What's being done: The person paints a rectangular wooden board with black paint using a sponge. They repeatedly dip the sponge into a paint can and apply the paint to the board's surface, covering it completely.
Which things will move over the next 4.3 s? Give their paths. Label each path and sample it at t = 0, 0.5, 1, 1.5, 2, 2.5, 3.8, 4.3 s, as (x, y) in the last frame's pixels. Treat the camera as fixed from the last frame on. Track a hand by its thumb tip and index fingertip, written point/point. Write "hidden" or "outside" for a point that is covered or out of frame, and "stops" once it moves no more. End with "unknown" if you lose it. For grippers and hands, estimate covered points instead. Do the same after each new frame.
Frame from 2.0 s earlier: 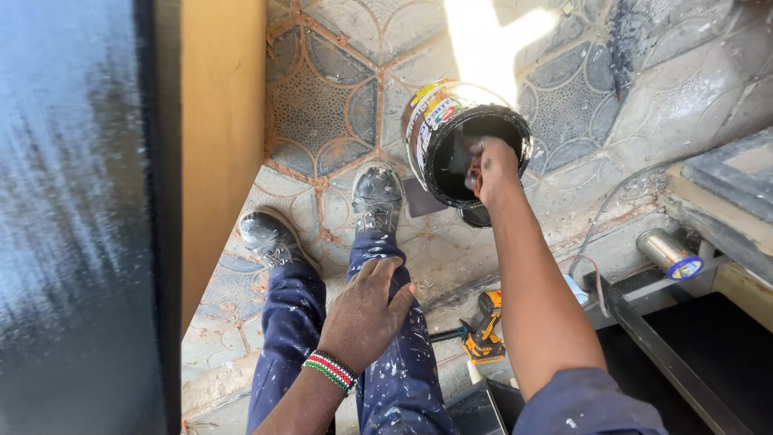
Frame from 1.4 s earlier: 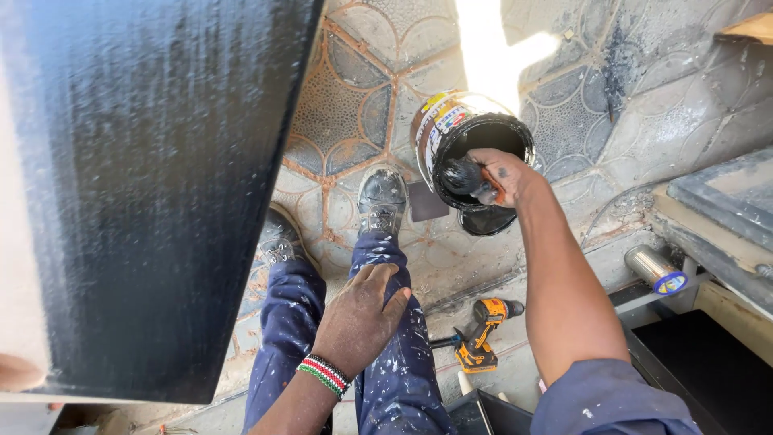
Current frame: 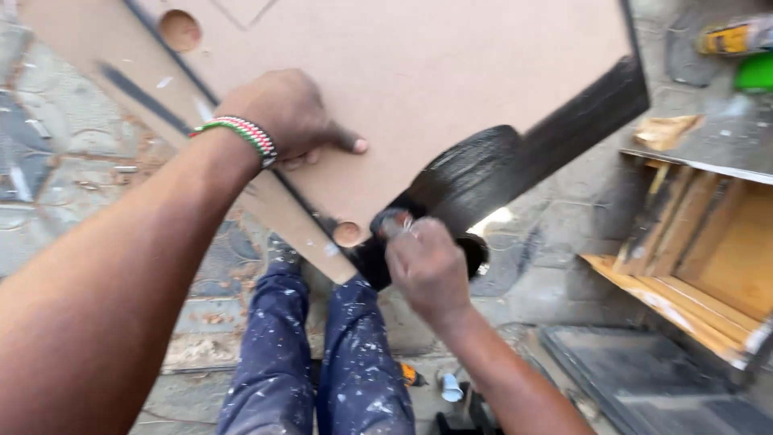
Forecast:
paint-soaked orange sponge: (393, 225) (350, 259) (482, 154) (616, 50) (662, 18) (605, 56) (450, 254) (448, 263)
rectangular wooden board with two round holes: (399, 85) (382, 75) (381, 86) (385, 76) (356, 68) (356, 80) (336, 173) (336, 173)
left hand: (370, 150)/(310, 159) (365, 148)/(309, 156) (358, 156)/(310, 153) (356, 149)/(315, 158) (343, 104)/(307, 124) (343, 87)/(302, 139) (423, 310)/(412, 310) (416, 307)/(405, 304)
right hand: (394, 236)/(390, 228) (355, 274)/(362, 301) (486, 142)/(486, 164) (599, 61)/(616, 58) (672, 26)/(673, 40) (614, 52)/(609, 73) (452, 255)/(445, 249) (453, 260)/(453, 257)

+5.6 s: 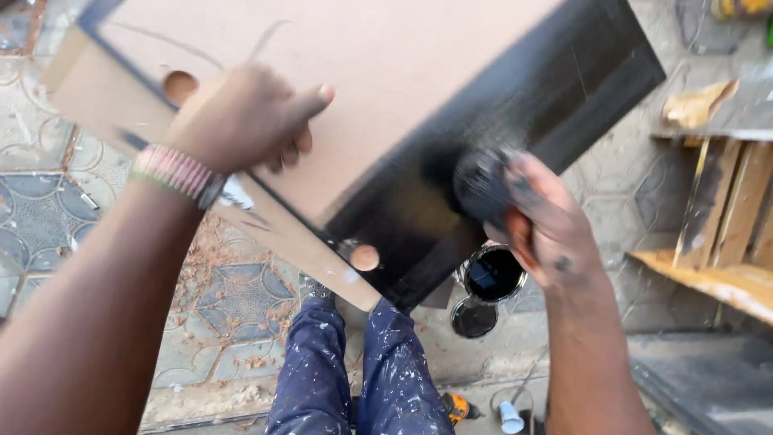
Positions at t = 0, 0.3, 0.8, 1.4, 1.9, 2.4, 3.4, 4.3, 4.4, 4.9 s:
paint-soaked orange sponge: (490, 193) (421, 84) outside outside outside (465, 44) (263, 308) (360, 233) (333, 242) (479, 18)
rectangular wooden board with two round holes: (374, 91) (367, 67) (332, 57) (345, 61) (359, 67) (359, 62) (389, 71) (400, 69) (404, 71) (383, 70)
left hand: (341, 96)/(304, 168) (349, 67)/(283, 110) (342, 69)/(280, 109) (341, 80)/(273, 122) (342, 74)/(278, 113) (301, 24)/(274, 105) (316, 26)/(278, 93) (327, 29)/(289, 85) (329, 27)/(292, 83) (315, 30)/(268, 111)
right hand: (512, 180)/(497, 168) (444, 87)/(429, 64) outside outside outside (489, 25)/(493, 58) (287, 303)/(277, 300) (364, 239)/(357, 240) (340, 254)/(327, 249) (497, 19)/(486, 22)

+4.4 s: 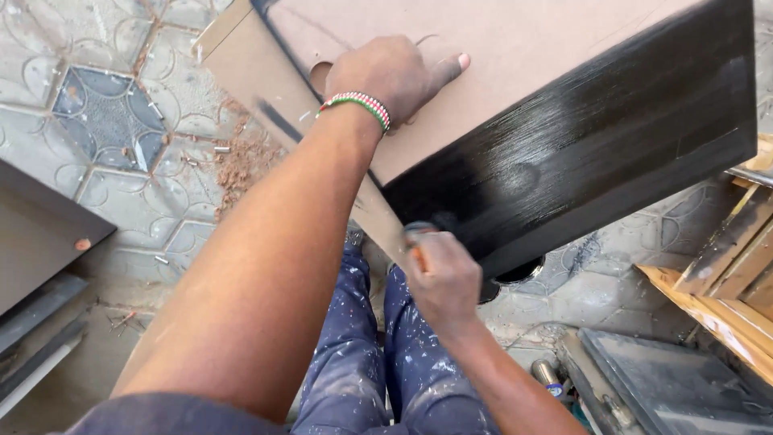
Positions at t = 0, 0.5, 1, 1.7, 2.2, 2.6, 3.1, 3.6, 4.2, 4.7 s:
paint-soaked orange sponge: (418, 239) (604, 67) (403, 172) (507, 269) (508, 251) (499, 264) (503, 266) (549, 299) (526, 94) (657, 20)
rectangular wooden board with two round holes: (507, 85) (486, 80) (492, 92) (434, 188) (434, 188) (434, 188) (434, 188) (434, 188) (513, 82) (503, 82)
left hand: (472, 58)/(411, 87) (459, 58)/(393, 119) (463, 66)/(395, 105) (513, 321)/(507, 314) (479, 303)/(469, 287) (478, 300)/(469, 287) (466, 300)/(456, 287) (455, 346)/(432, 348) (445, 59)/(392, 90) (456, 53)/(390, 77)
right hand: (422, 250)/(412, 244) (621, 74)/(609, 73) (419, 164)/(419, 172) (513, 268)/(514, 261) (505, 251)/(507, 256) (505, 264)/(507, 260) (506, 261)/(515, 267) (563, 291)/(548, 284) (503, 104)/(513, 91) (657, 29)/(650, 46)

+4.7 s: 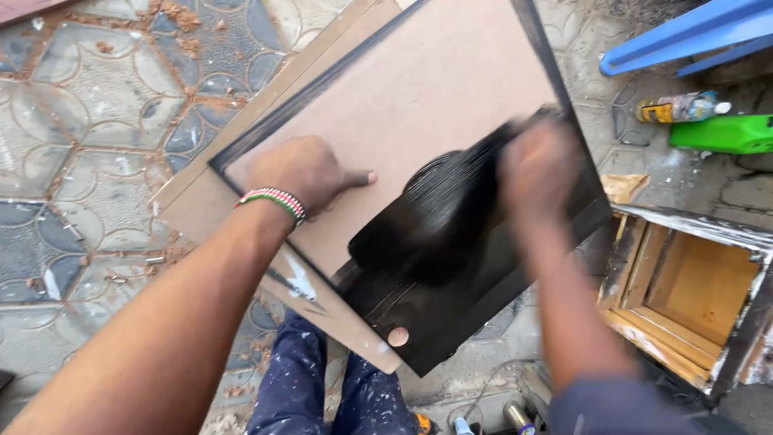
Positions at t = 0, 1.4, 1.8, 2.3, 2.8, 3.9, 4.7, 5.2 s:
paint-soaked orange sponge: (522, 130) (552, 103) (274, 280) (428, 162) (364, 297) (450, 320) stops
rectangular wooden board with two round holes: (423, 175) (413, 177) (427, 177) (438, 181) (437, 178) (403, 278) stops
left hand: (384, 175)/(332, 196) (365, 170)/(309, 202) (343, 149)/(308, 184) (346, 145)/(308, 178) (263, 212)/(249, 227) (456, 376)/(450, 348) (441, 374)/(431, 357) (437, 378)/(426, 363)
right hand: (524, 137)/(522, 147) (521, 130)/(517, 139) (295, 292)/(291, 290) (425, 164)/(426, 176) (365, 300)/(366, 289) (455, 310)/(452, 316) (445, 321)/(446, 313) (446, 309)/(451, 316)

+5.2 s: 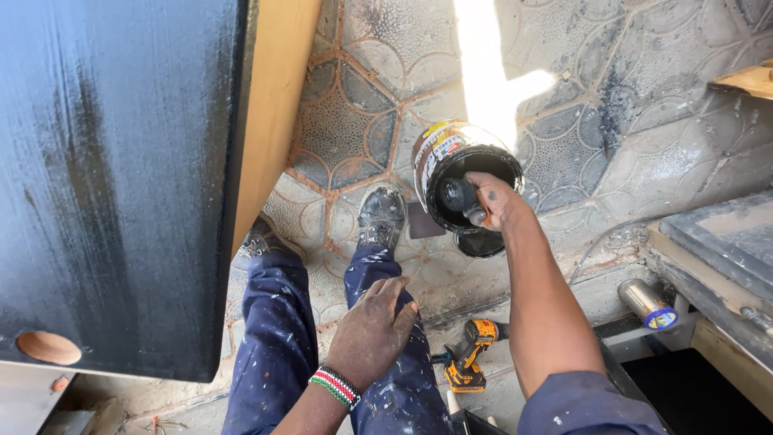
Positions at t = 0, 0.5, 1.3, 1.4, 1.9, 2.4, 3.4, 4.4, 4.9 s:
paint-soaked orange sponge: (460, 196) (491, 203) outside hidden hidden hidden outside hidden outside
rectangular wooden board with two round holes: (115, 187) (115, 187) outside outside outside outside outside outside (107, 184)
left hand: (415, 304)/(406, 280) (387, 366)/(400, 344) outside outside outside outside outside outside outside
right hand: (460, 182)/(468, 191) (494, 176)/(485, 188) outside outside unknown

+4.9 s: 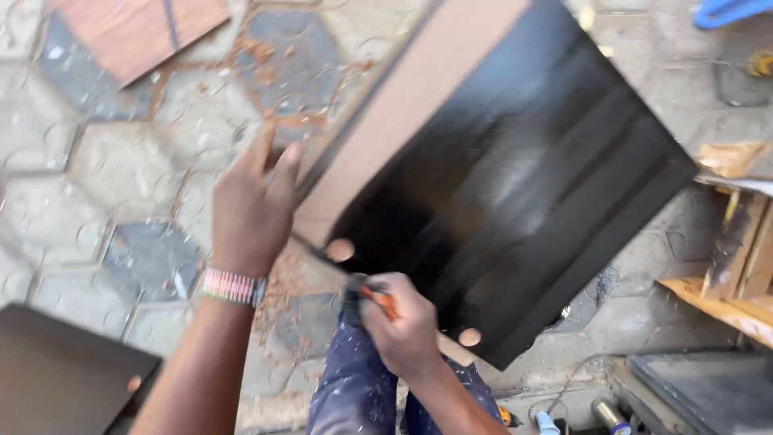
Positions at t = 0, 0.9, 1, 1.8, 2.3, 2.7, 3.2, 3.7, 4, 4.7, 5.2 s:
paint-soaked orange sponge: (365, 298) (525, 294) (524, 294) (517, 303) (524, 306) (625, 325) (446, 129) (395, 162) (537, 8) (489, 39) (385, 127)
rectangular wooden board with two round holes: (489, 175) (489, 175) (489, 175) (489, 175) (489, 175) (489, 175) (475, 156) (465, 149) (454, 176) (467, 156) (457, 149)
left hand: (305, 151)/(304, 142) (524, 364)/(521, 343) (520, 362)/(515, 341) (519, 359)/(512, 344) (531, 370)/(525, 368) (570, 341)/(548, 354) (311, 122)/(307, 111) (354, 116)/(363, 107) (352, 126)/(358, 115) (355, 120)/(364, 112) (353, 87)/(358, 107)
right hand: (376, 300)/(376, 288) (528, 285)/(522, 290) (526, 286)/(522, 291) (518, 299)/(522, 301) (524, 296)/(525, 304) (639, 315)/(611, 294) (442, 134)/(445, 112) (412, 152)/(412, 154) (543, 10)/outside (487, 66)/(478, 57) (396, 144)/(387, 158)

